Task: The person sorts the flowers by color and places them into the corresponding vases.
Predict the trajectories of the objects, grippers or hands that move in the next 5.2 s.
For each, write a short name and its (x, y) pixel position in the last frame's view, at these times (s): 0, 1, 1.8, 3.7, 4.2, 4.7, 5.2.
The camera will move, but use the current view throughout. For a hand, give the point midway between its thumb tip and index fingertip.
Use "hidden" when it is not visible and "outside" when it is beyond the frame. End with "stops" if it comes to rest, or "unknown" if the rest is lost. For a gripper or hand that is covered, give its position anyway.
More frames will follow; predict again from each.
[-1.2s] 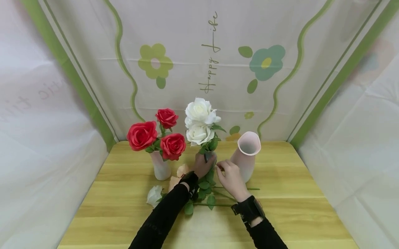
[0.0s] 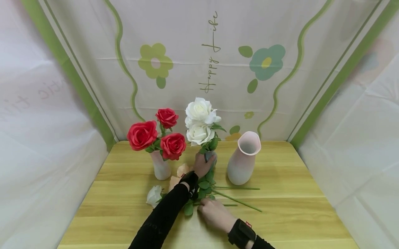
white rose: (156, 196) (156, 197) (182, 221) (187, 180) (233, 150) (291, 113) (314, 130)
right hand: (201, 214) (200, 210) (211, 218) (234, 178) unknown

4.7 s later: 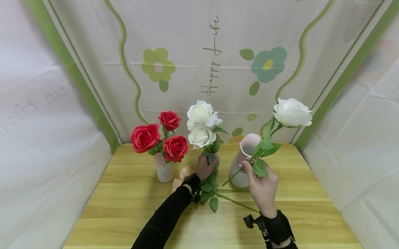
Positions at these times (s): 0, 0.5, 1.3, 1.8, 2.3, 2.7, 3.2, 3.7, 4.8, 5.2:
white rose: (291, 115) (314, 132) (305, 131) (279, 121) (251, 117) (231, 113) (228, 125) stops
right hand: (246, 164) (248, 156) (244, 148) (233, 144) (222, 143) (217, 144) (215, 149) (217, 153) (233, 204) (239, 208)

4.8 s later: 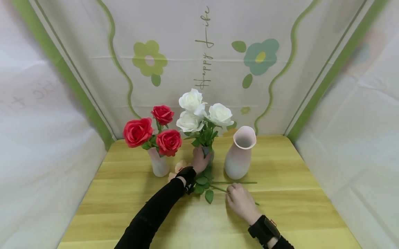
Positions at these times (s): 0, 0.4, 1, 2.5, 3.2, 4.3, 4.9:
peach rose: (172, 177) (172, 177) (172, 177) (192, 200) (192, 207) (208, 215) (227, 179)
left hand: (206, 148) (205, 150) (205, 168) (244, 151) (245, 149) (244, 150) (245, 155)
right hand: (228, 196) (234, 200) (230, 191) (233, 195) (243, 194) (254, 190) (257, 177)

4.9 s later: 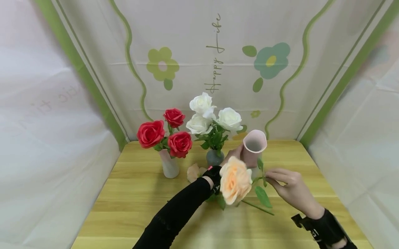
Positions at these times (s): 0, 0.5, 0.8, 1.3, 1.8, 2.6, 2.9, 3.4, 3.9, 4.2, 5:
peach rose: (236, 181) (282, 131) (345, 115) (380, 121) (383, 147) (342, 105) (285, 89) (259, 112) (261, 104) stops
right hand: (267, 180) (270, 165) (276, 161) (288, 150) (302, 140) (274, 140) (263, 142) (263, 140) (273, 158) (261, 179) (236, 200)

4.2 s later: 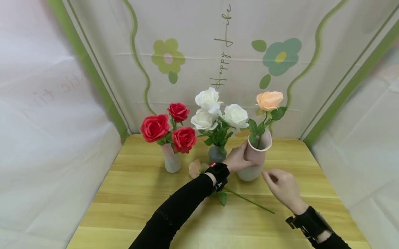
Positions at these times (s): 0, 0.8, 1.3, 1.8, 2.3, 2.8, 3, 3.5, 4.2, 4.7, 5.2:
peach rose: (196, 169) (196, 169) (196, 170) (196, 174) (202, 202) (201, 214) (205, 217) (216, 230) (233, 224) (249, 210) (296, 161)
right hand: (265, 178) (237, 198) (238, 198) (244, 200) (250, 201) (252, 198) (255, 198) (260, 197) (266, 191) (267, 184) (282, 172)

